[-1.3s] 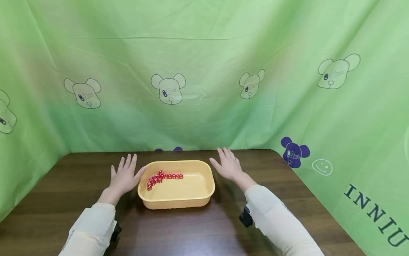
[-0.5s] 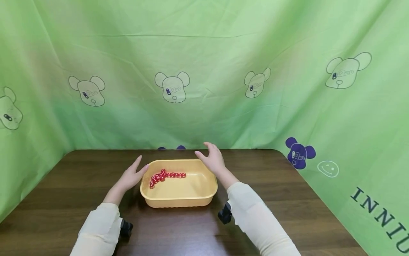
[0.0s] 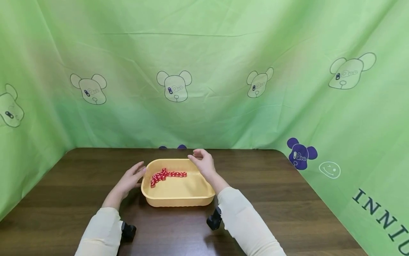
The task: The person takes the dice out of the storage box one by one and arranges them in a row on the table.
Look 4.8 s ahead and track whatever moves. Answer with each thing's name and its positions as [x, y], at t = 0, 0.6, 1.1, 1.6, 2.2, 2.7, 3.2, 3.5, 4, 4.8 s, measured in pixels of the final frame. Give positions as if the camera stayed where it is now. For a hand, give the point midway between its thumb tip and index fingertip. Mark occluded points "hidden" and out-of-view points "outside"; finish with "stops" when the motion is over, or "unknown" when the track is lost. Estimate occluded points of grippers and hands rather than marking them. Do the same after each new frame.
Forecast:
red die with white dots: [185, 174] [185, 174] [185, 174] [185, 174] [185, 174] [185, 175] [185, 175] [185, 175] [184, 173] [191, 163]
right hand: [202, 154] [197, 161] [197, 166] [196, 170] [196, 173] [196, 176] [196, 176] [196, 176] [195, 173] [202, 163]

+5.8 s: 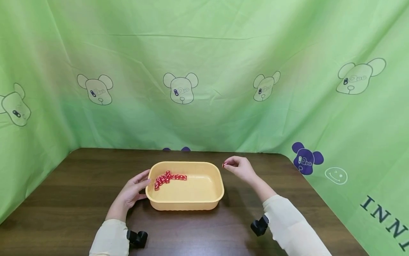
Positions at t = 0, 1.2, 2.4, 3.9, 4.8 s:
red die with white dots: [224, 165] [228, 188] stops
right hand: [235, 166] [239, 188] [237, 189] [233, 163] [207, 159]

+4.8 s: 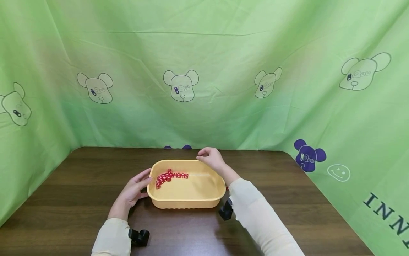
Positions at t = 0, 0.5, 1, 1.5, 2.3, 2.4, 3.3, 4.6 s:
red die with white dots: [187, 176] [187, 176] [187, 176] [187, 176] [187, 176] [187, 176] [187, 176] [188, 167]
right hand: [209, 157] [199, 163] [197, 169] [197, 172] [196, 176] [196, 177] [197, 178] [199, 166]

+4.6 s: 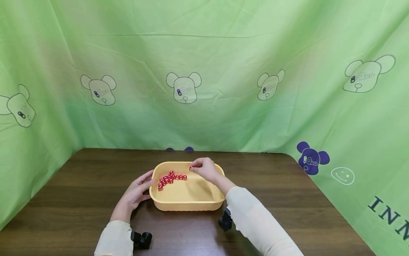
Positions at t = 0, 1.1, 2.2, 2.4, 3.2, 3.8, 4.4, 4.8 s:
red die with white dots: [191, 169] [220, 168] [236, 186] [236, 189] stops
right hand: [201, 168] [230, 168] [247, 186] [247, 188] [245, 189] [244, 189] [244, 175] [238, 167]

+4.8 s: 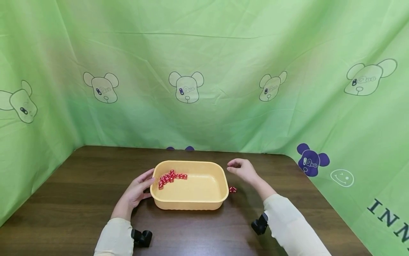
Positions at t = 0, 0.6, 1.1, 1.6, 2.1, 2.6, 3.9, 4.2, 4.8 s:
right hand: [239, 167] [226, 159] [212, 161] [201, 164] [197, 169] [196, 172] [194, 178] stops

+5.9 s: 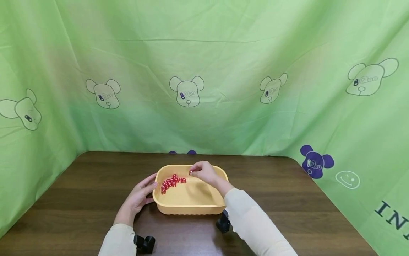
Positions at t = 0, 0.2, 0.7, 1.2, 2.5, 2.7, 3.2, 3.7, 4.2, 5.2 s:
red die with white dots: [190, 173] [195, 169] [209, 164] [226, 165] [243, 190] [243, 192] stops
right hand: [201, 172] [205, 169] [219, 164] [236, 165] [254, 190] [253, 191] [252, 193] [251, 193] [251, 191] [240, 168]

